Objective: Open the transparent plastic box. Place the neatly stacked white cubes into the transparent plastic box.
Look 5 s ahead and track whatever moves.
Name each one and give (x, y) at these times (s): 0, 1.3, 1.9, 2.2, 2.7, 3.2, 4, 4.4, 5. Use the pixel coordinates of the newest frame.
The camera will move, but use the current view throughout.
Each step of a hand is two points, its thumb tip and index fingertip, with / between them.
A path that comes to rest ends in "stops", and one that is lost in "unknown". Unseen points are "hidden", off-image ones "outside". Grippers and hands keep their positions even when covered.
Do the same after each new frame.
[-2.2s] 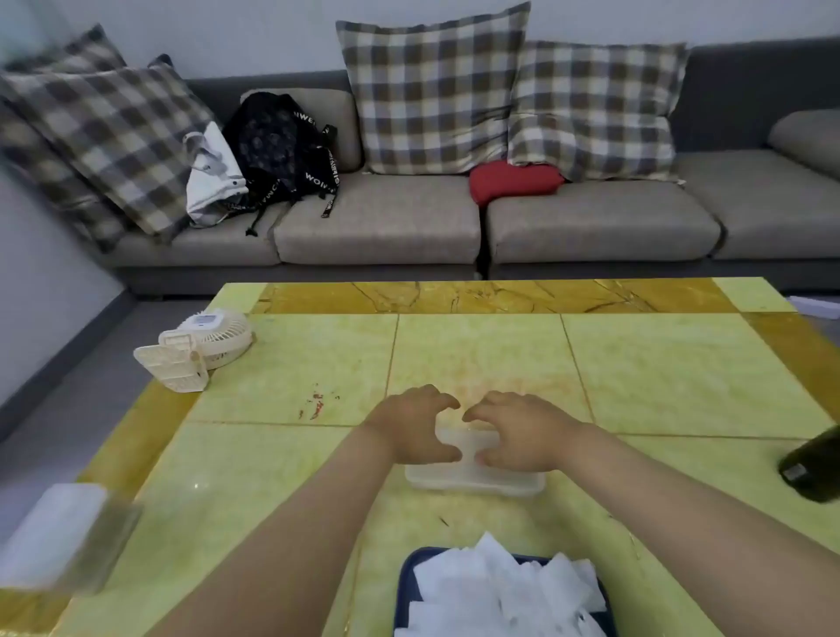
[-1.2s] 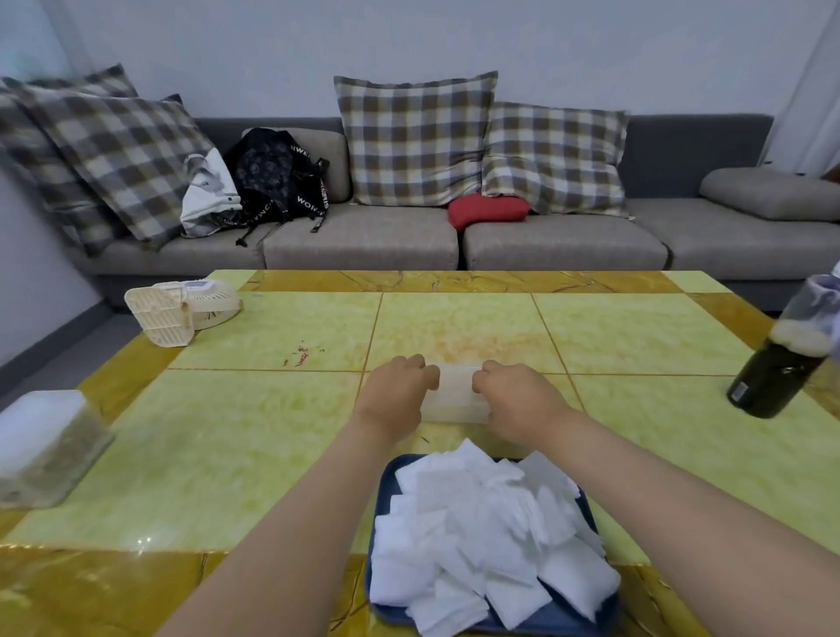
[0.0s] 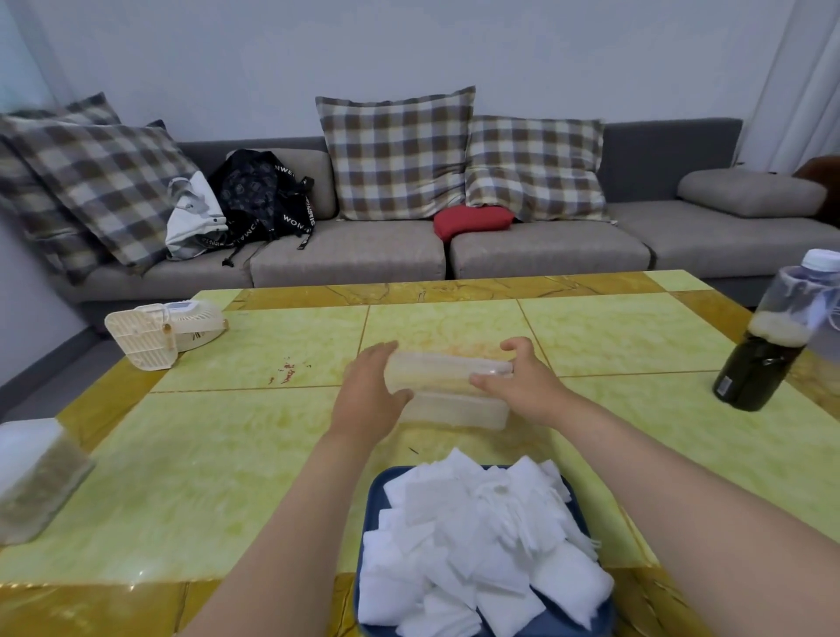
transparent plastic box with hinged lid: (449, 391) (452, 399) (448, 396) (448, 396) (448, 396) (448, 396) (440, 400) (435, 415) (450, 389)
stack of white cotton squares: hidden hidden hidden hidden (439, 476) (440, 405) (452, 352) (453, 389) (429, 405)
left hand: (410, 387)/(393, 338) (411, 407)/(423, 372) (445, 425)/(457, 415) (441, 512)/(448, 467) (431, 468)/(422, 483) (439, 411)/(446, 417) (406, 370)/(410, 372) (406, 400)/(382, 394) (433, 420)/(403, 381)
right hand: (471, 375)/(501, 348) (468, 404)/(482, 359) (504, 409)/(481, 402) (477, 472)/(448, 461) (463, 474)/(450, 475) (451, 405)/(450, 413) (466, 343)/(472, 359) (464, 381)/(478, 392) (435, 407)/(451, 403)

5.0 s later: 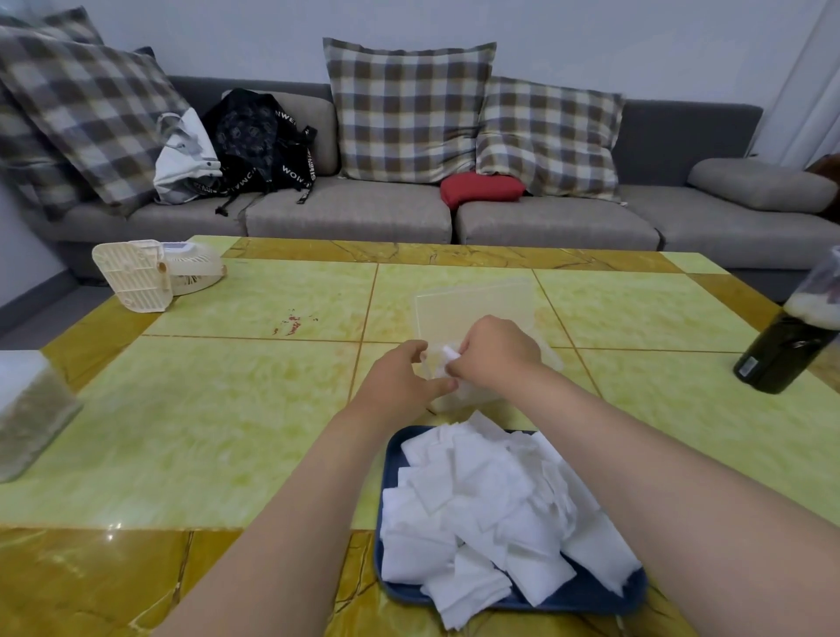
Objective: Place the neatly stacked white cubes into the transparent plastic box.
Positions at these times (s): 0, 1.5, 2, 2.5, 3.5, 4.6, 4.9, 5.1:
transparent plastic box with hinged lid: (479, 348) (498, 355) stops
stack of white cotton squares: hidden hidden (489, 431) (472, 386) (492, 368) (501, 376) (490, 386) (452, 382)
left hand: (456, 380)/(422, 339) (451, 376)/(457, 379) (495, 391)/(489, 418) (475, 392)/(462, 376) (483, 376)/(493, 387) (470, 341)/(474, 369) (477, 382)/(490, 390) (434, 376)/(447, 385)
right hand: (456, 368)/(475, 364) (496, 381)/(478, 391) (503, 424)/(511, 428) (496, 370)/(480, 373) (515, 350)/(511, 361) (505, 364)/(514, 369) (509, 388)/(500, 385) (497, 416)/(482, 412)

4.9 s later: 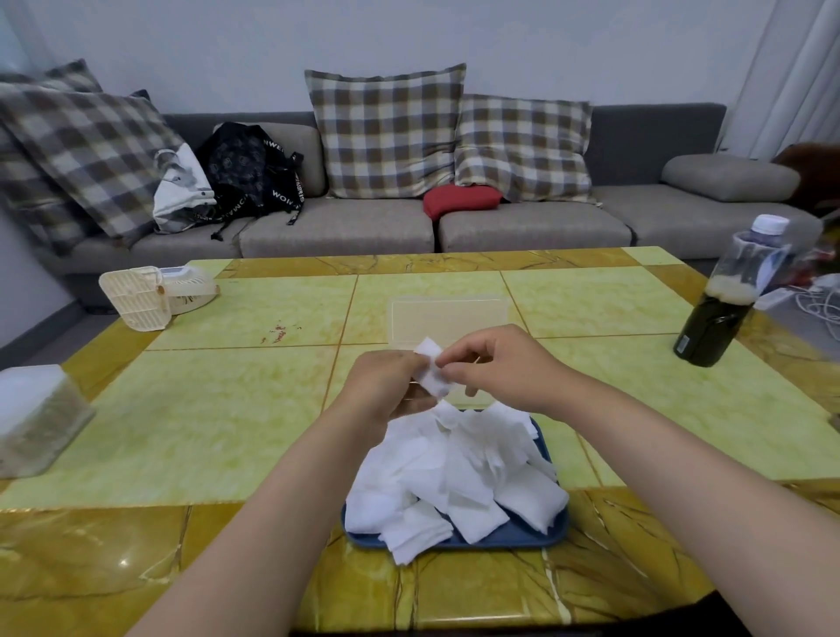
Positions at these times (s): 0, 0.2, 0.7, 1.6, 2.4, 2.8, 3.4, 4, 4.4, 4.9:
stack of white cotton squares: (432, 368) (404, 368) (364, 388) (405, 381) (366, 392) (377, 382) (419, 365) (406, 364) (415, 357) (388, 381)
left hand: (422, 366)/(435, 372) (388, 364)/(400, 371) (353, 385)/(356, 380) (387, 372)/(401, 383) (355, 390)/(363, 391) (368, 376)/(377, 381) (398, 359)/(409, 365) (394, 365)/(400, 363) (408, 357)/(415, 355) (380, 363)/(388, 377)
right hand: (445, 367)/(438, 365) (438, 392)/(425, 389) (392, 404)/(402, 418) (407, 379)/(416, 380) (429, 468)/(433, 465) (434, 386)/(434, 402) (448, 353)/(440, 361) (455, 331)/(450, 339) (420, 335)/(431, 349) (454, 374)/(453, 372)

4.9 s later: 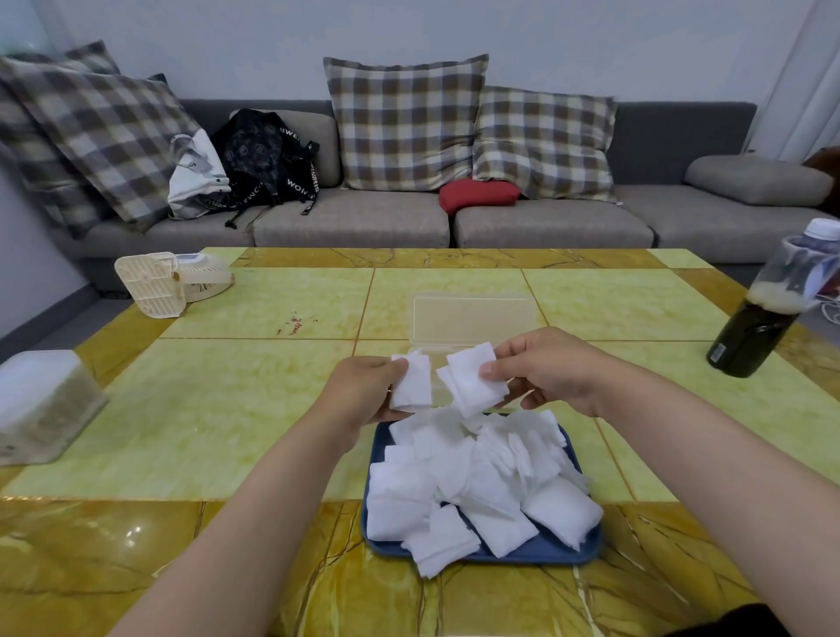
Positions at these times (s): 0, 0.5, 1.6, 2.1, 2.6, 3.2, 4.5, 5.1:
stack of white cotton squares: (412, 381) (423, 372) (452, 366) (444, 363) (443, 362) (444, 357) (425, 379) (431, 383)
left hand: (404, 362)/(411, 377) (424, 361)/(446, 360) (442, 340)/(459, 359) (429, 361)/(439, 366) (433, 362)/(448, 358) (435, 360)/(445, 354) (406, 351)/(412, 341) (422, 360)/(433, 357)
right hand: (483, 376)/(482, 375) (473, 361)/(471, 360) (456, 355)/(464, 365) (468, 354)/(472, 356) (448, 362)/(456, 364) (448, 348)/(452, 355) (429, 355)/(436, 372) (433, 374)/(438, 377)

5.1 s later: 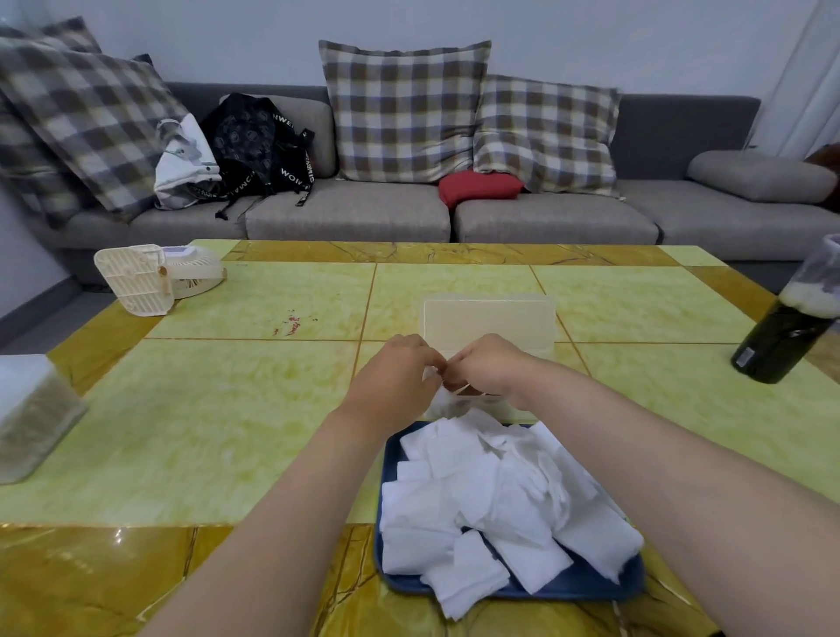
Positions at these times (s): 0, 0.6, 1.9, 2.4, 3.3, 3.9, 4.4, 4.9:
stack of white cotton squares: hidden (486, 446) (489, 386) (499, 391) (420, 381) (477, 373) (492, 369) (505, 305)
left hand: (436, 366)/(447, 362) (466, 394)/(479, 382) (462, 360)/(472, 369) (460, 367)/(472, 374) (402, 377)/(415, 372) (454, 367)/(466, 366) (470, 354)/(477, 365) (431, 333)/(438, 311)
right hand: (448, 382)/(452, 383) (482, 446)/(499, 428) (481, 374)/(490, 373) (489, 365)/(491, 366) (457, 459)/(432, 434) (461, 370)/(471, 370) (462, 362)/(483, 354) (505, 294)/(507, 305)

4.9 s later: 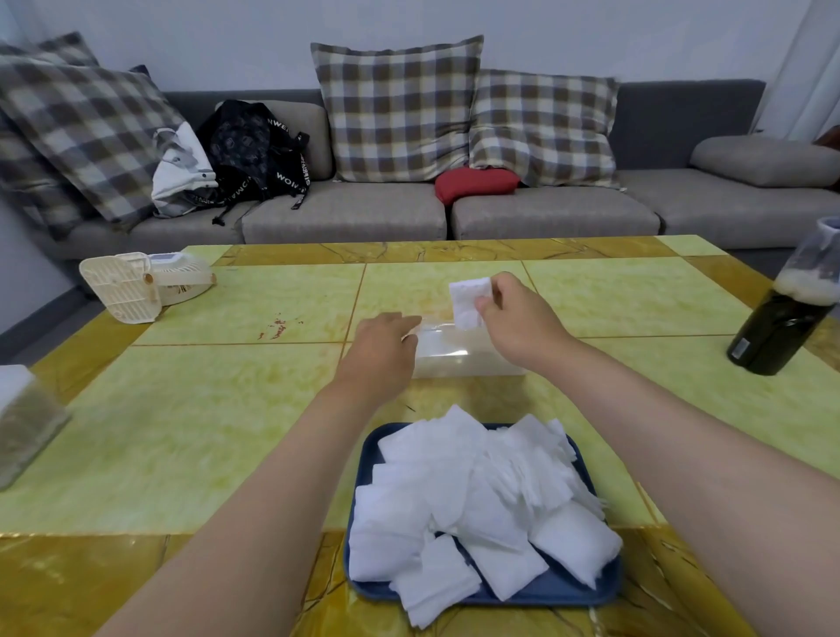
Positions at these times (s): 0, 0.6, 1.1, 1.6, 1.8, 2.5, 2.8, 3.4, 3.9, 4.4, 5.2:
stack of white cotton squares: (470, 302) (463, 365) (424, 376) (421, 386) (424, 388) (425, 385) (425, 385) (425, 385) (425, 385) hidden hidden
stack of white cotton squares: hidden hidden hidden hidden hidden hidden (454, 436) (426, 424) (438, 414) (442, 375) (438, 366)
left hand: (408, 333)/(417, 310) (436, 399)/(420, 393) (401, 357)/(412, 346) (401, 359)/(411, 341) (418, 361)/(425, 339) (436, 392)/(431, 346) (419, 398)/(424, 397) (419, 421)/(404, 426) (418, 419)/(416, 407) (429, 392)/(438, 378) (425, 363)/(440, 371)
right hand: (482, 291)/(485, 302) (487, 357)/(495, 365) (436, 366)/(460, 374) (423, 372)/(442, 374) (439, 366)/(445, 374) (469, 369)/(449, 378) (463, 386)/(461, 409) (434, 431)/(451, 421) (449, 399)/(460, 392) (465, 368)/(461, 358) (451, 360)/(449, 375)

